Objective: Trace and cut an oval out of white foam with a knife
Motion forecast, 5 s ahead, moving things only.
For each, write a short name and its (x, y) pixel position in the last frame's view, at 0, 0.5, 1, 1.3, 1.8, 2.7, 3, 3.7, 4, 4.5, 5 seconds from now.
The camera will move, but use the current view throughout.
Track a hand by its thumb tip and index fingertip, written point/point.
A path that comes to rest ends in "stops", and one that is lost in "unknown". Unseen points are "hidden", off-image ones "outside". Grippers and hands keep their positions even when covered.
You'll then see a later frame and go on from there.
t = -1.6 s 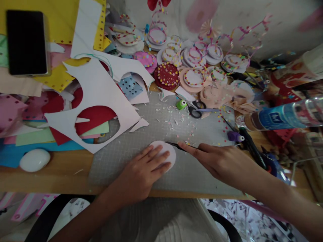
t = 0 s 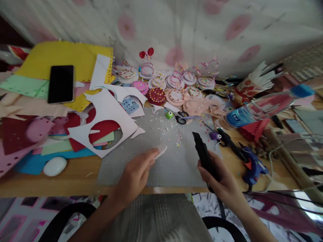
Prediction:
white foam oval: (158, 153) (159, 183) (161, 183) (153, 169) (156, 172) (154, 174) (154, 175) (160, 176) (159, 184) (152, 169) (151, 169)
black utility knife: (206, 161) (178, 172) (181, 168) (189, 160) (169, 178) (173, 178) (175, 178) (179, 165) (179, 169) (174, 187) (200, 172)
left hand: (149, 161)/(157, 154) (141, 167)/(147, 165) (148, 172)/(160, 178) (153, 172)/(144, 186) (156, 175)/(150, 190) (154, 179)/(146, 195) (152, 180)/(145, 195) (163, 187)/(167, 180) (163, 188)/(161, 195) (150, 177)/(146, 184) (152, 176)/(147, 188)
right hand: (200, 167)/(200, 151) (176, 177)/(169, 160) (177, 171)/(172, 158) (188, 168)/(185, 150) (179, 190)/(168, 171) (179, 189)/(170, 168) (179, 187)/(171, 167) (176, 175)/(177, 157) (176, 175)/(175, 158) (182, 198)/(172, 183) (197, 177)/(195, 161)

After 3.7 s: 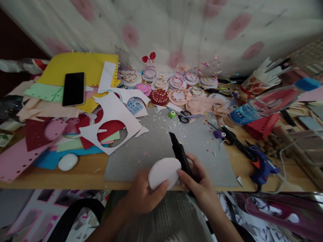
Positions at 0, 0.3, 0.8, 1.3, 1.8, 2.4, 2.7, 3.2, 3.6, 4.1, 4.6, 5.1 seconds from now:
white foam oval: (165, 174) (163, 182) (156, 167) (155, 167) (158, 169) (150, 169) (142, 153) (145, 144) (156, 149) stops
black utility knife: (182, 161) (181, 165) (176, 182) (203, 168) (182, 176) (198, 161) (206, 156) (205, 162) (205, 163) (201, 160) (205, 153) (199, 143)
white foam sheet with oval cutouts: (112, 118) (112, 118) (112, 118) (112, 118) (112, 118) (112, 118) (112, 118) (112, 118) (112, 118) (114, 122) (84, 120) (79, 101)
left hand: (167, 181)/(170, 176) (166, 183)/(164, 190) (154, 173)/(151, 179) (156, 172)/(151, 183) (159, 175)/(156, 182) (150, 164)/(152, 159) (143, 152)/(149, 135) (142, 127)/(157, 130) (146, 139)/(146, 122) (97, 130)/(100, 122) (57, 120)/(61, 113) (76, 106)/(78, 101)
right hand: (179, 170)/(180, 154) (179, 170)/(177, 154) (185, 193)/(174, 177) (200, 173)/(197, 156) (191, 179)/(185, 162) (195, 160)/(194, 149) (203, 156)/(203, 143) (201, 160)/(201, 146) (201, 160)/(201, 148) (199, 157)/(199, 148) (198, 155)/(201, 144) (191, 150)/(189, 140)

